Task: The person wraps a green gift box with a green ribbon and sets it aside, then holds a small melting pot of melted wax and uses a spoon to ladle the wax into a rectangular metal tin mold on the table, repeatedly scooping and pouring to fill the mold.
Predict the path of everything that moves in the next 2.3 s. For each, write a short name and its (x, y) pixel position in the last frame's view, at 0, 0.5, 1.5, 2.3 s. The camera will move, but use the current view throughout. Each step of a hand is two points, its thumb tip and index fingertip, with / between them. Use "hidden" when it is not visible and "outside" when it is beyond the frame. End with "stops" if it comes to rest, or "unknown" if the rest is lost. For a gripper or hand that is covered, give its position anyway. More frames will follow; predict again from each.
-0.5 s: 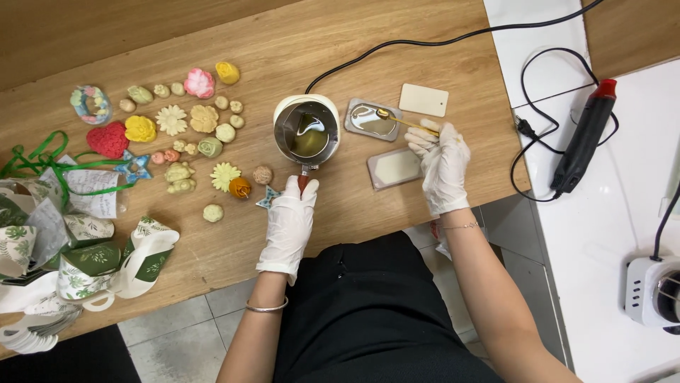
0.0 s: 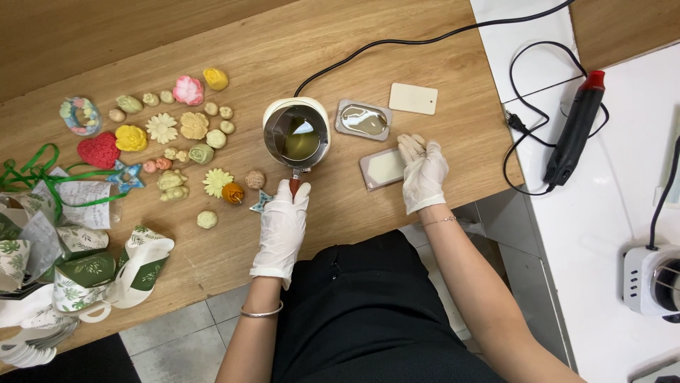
small gold spoon: (394, 135) (391, 145) (336, 143) (391, 124)
right hand: (435, 139)/(415, 134) (428, 158)/(409, 151) (377, 131)/(354, 136) (428, 101)/(412, 112)

